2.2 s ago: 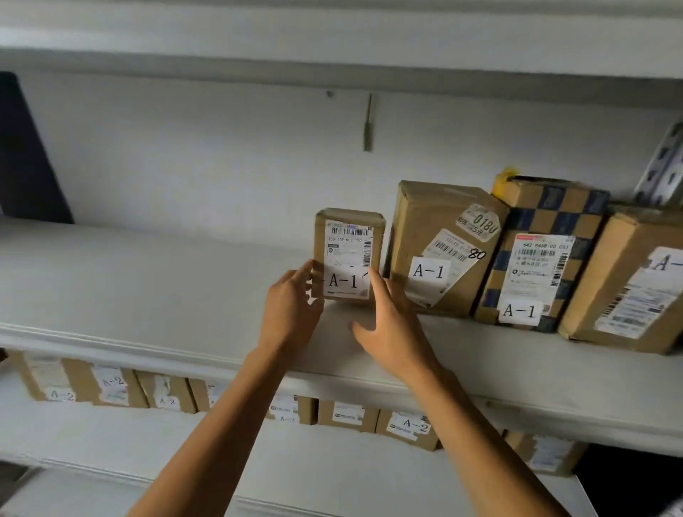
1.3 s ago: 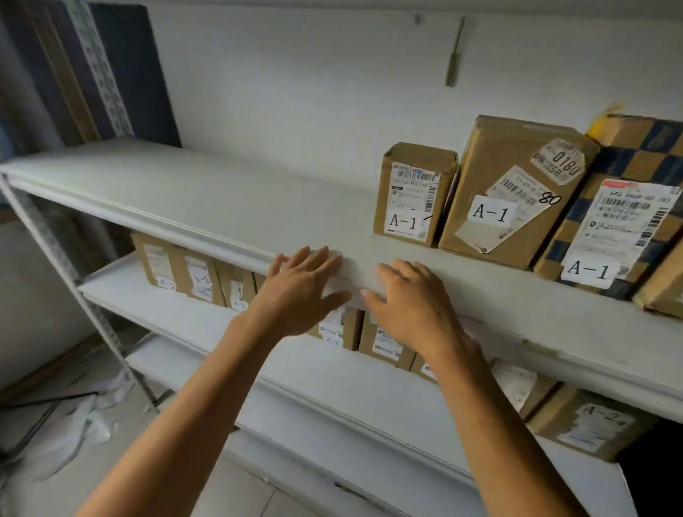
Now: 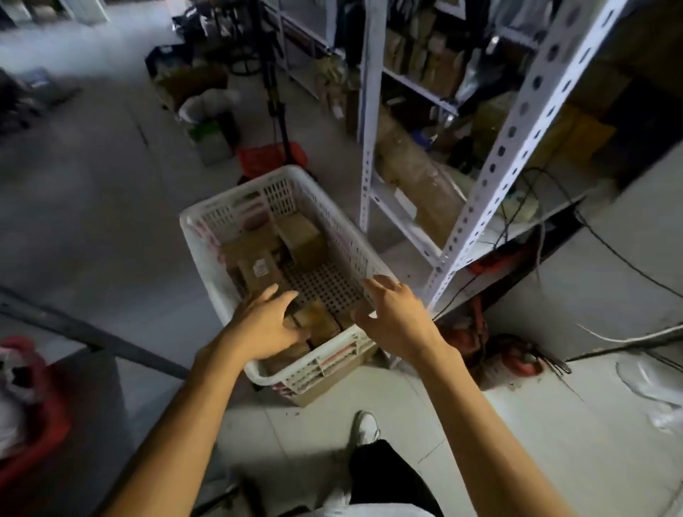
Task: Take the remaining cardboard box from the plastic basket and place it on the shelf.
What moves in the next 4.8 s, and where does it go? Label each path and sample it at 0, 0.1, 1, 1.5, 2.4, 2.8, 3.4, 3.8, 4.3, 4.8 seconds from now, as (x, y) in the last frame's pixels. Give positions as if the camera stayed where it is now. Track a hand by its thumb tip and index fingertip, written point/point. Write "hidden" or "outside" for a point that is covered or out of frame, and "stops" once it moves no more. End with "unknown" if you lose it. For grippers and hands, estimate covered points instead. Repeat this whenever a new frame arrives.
tall cardboard box with tilted A-1 sticker on its top corner: (284, 348) (284, 348) (279, 337) (279, 346) (269, 293) (293, 289) (324, 316) (331, 316) (326, 318) (319, 337)
left hand: (311, 327)/(294, 287) (307, 324)/(289, 287) (274, 327)/(284, 306) (280, 331)/(289, 312) (263, 285)/(248, 270) (278, 289)/(273, 277) (306, 343)/(308, 298) (319, 318)/(311, 302) (308, 306)/(326, 272) (304, 327)/(290, 313)
right hand: (353, 309)/(358, 281) (343, 302)/(345, 279) (276, 328)/(297, 324) (282, 334)/(300, 338) (271, 302)/(279, 288) (291, 303)/(305, 286) (311, 349)/(351, 322) (304, 352)/(356, 323) (341, 347)/(364, 346) (352, 339)/(370, 358)

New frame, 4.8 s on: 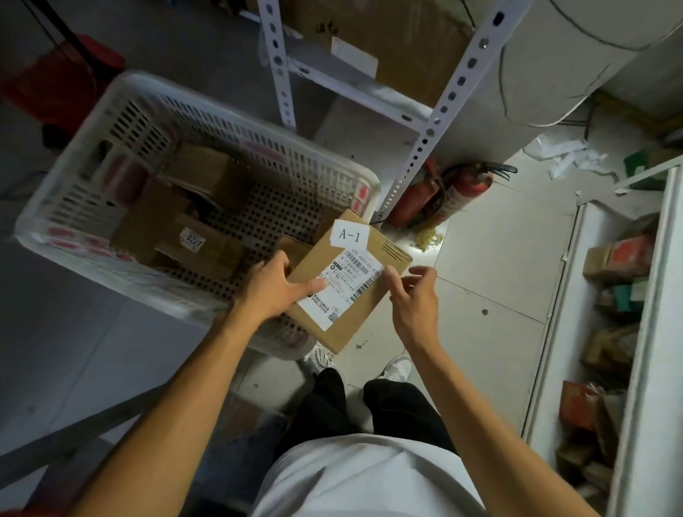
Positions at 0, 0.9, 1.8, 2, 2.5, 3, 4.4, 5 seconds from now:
tall cardboard box with tilted A-1 sticker on its top corner: (344, 280) (612, 251) outside hidden hidden outside hidden hidden
left hand: (324, 282)/(291, 275) (561, 287)/(549, 212) outside unknown
right hand: (388, 264)/(405, 269) (580, 289)/(628, 267) unknown

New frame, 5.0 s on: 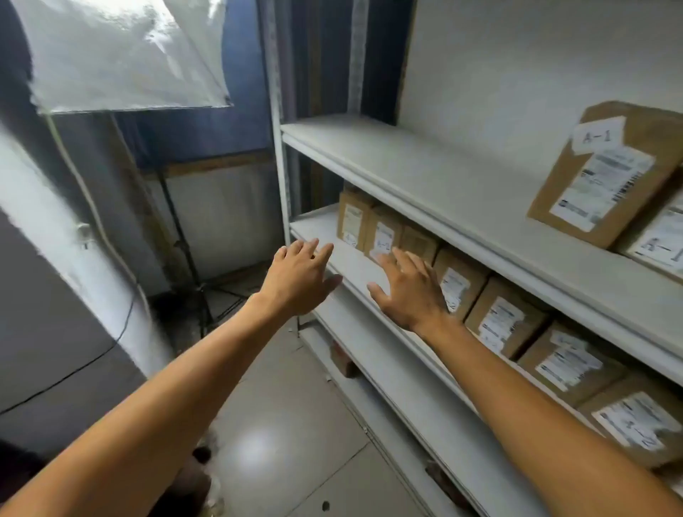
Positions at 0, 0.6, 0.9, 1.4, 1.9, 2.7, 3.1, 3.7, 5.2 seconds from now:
cardboard box with long white label and ticked A-1 sticker: hidden hidden outside outside outside outside hidden outside (391, 195)
right hand: (371, 282)/(381, 254) outside unknown

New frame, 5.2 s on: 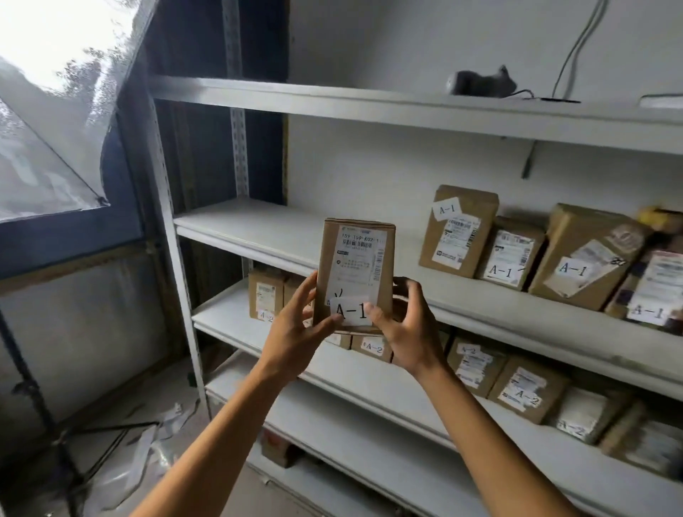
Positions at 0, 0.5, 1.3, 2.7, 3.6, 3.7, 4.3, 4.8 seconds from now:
cardboard box with long white label and ticked A-1 sticker: (355, 276) (387, 224) (402, 225) hidden hidden hidden hidden hidden
left hand: (341, 315)/(325, 266) (368, 258)/(357, 214) (383, 250)/(381, 224) unknown
right hand: (365, 304)/(390, 283) (393, 262)/(416, 228) (401, 264)/(411, 235) unknown

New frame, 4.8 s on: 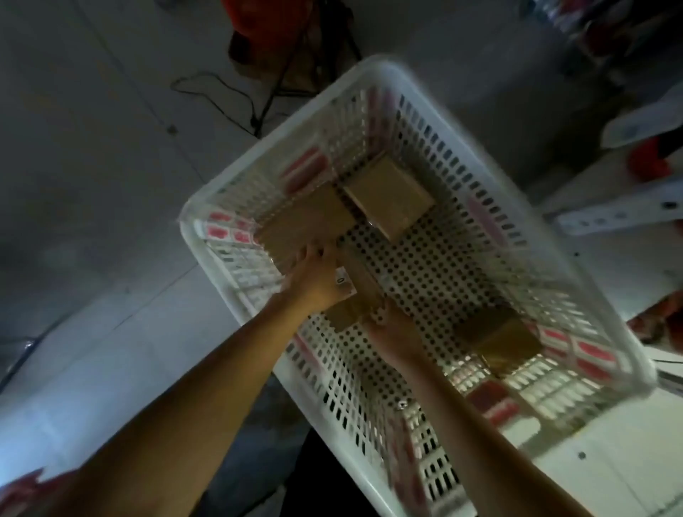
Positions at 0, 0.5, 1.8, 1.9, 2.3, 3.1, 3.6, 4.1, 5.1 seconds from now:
cardboard box with diagonal red-marked label and A-1 sticker: (350, 288) (365, 313) (338, 471) (338, 465) (332, 466) (335, 496) outside outside hidden
left hand: (351, 287)/(330, 239) (369, 309)/(340, 277) outside outside outside/(244, 483) outside outside outside unknown
right hand: (359, 311)/(378, 294) (376, 332)/(388, 313) outside/(400, 470) outside/(398, 473) outside/(398, 444) outside/(368, 478) outside outside unknown

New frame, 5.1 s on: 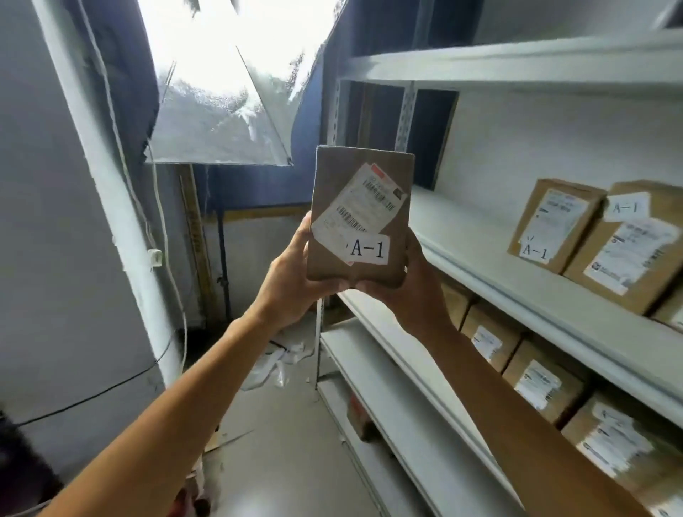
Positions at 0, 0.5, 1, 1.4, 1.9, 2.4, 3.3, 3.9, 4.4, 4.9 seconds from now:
cardboard box with diagonal red-marked label and A-1 sticker: (360, 217) (429, 175) (463, 182) (462, 178) (475, 178) (477, 179) (486, 185) hidden hidden hidden
left hand: (347, 286)/(321, 212) (418, 227)/(411, 178) (453, 223)/(453, 184) (454, 213)/(451, 189) (456, 222)/(469, 202) (453, 222)/(463, 199) (395, 234)/(398, 216) (162, 405)/(140, 381) unknown
right hand: (356, 280)/(386, 227) (422, 228)/(462, 196) (471, 231)/(513, 205) (474, 234)/(486, 200) (482, 235)/(507, 205) (479, 236)/(507, 213) (407, 239)/(417, 227) (200, 378)/(190, 346) outside unknown

